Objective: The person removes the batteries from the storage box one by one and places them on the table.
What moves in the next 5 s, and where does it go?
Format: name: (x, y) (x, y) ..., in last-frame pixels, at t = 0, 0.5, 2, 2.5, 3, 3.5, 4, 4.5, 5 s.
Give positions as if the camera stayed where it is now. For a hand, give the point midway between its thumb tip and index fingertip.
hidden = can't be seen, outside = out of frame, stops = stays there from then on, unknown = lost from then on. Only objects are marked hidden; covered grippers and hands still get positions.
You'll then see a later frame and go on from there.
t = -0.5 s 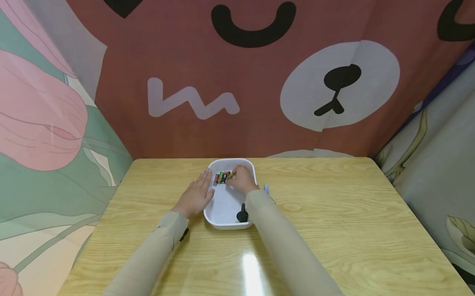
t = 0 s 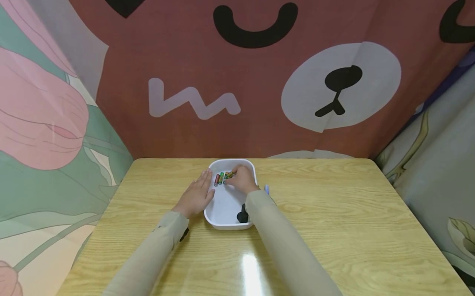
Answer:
green and gold battery: (229, 175) (228, 175) (229, 175) (233, 178) (236, 178) (241, 178) (248, 179) (252, 183) (258, 186)
right hand: (230, 179) (230, 177) (229, 176) (235, 179) (238, 179) (242, 179) (250, 179) (254, 184) (260, 186)

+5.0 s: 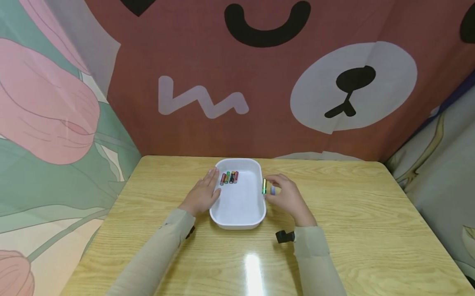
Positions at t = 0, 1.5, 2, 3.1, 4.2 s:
green and gold battery: (264, 187) (278, 191) stops
right hand: (266, 187) (282, 190) stops

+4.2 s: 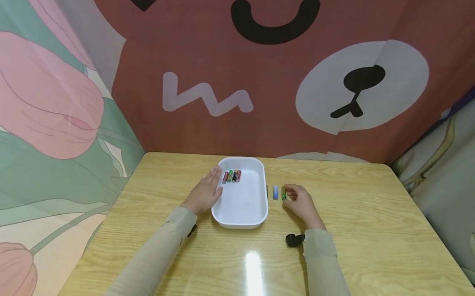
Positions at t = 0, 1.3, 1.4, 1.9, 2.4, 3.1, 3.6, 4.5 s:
right hand: (287, 194) (287, 190) (287, 189) (280, 184) (272, 178) (259, 165) (251, 162) (245, 165)

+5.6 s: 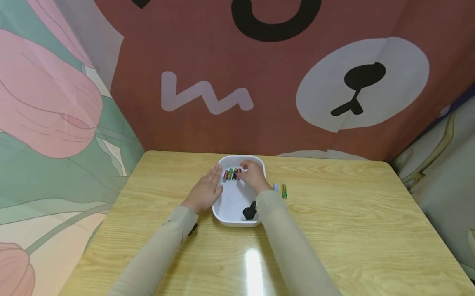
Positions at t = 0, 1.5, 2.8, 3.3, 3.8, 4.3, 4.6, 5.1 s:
red battery: (239, 173) (239, 174) (237, 171) (236, 168) (238, 166) (241, 167) (245, 169) (250, 169)
right hand: (241, 170) (241, 178) (237, 173) (236, 170) (238, 168) (242, 167) (245, 169) (252, 169)

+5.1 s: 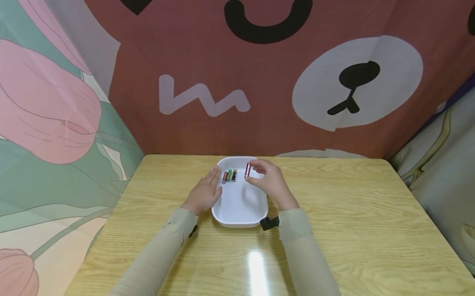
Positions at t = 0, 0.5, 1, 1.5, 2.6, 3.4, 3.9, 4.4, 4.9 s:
red battery: (248, 169) (260, 173) (270, 175) (278, 175) (292, 180) (291, 188) stops
right hand: (250, 170) (261, 174) (272, 176) (280, 176) (295, 179) (294, 187) (293, 190) stops

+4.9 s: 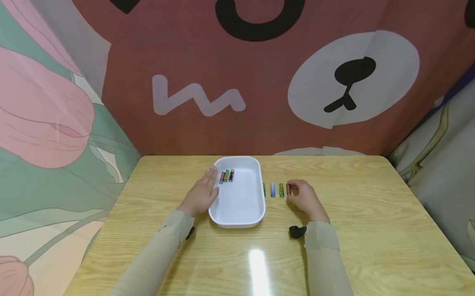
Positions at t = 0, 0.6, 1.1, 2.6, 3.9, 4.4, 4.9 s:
right hand: (291, 190) (291, 190) (291, 189) (287, 180) (256, 174) (245, 165) (239, 162)

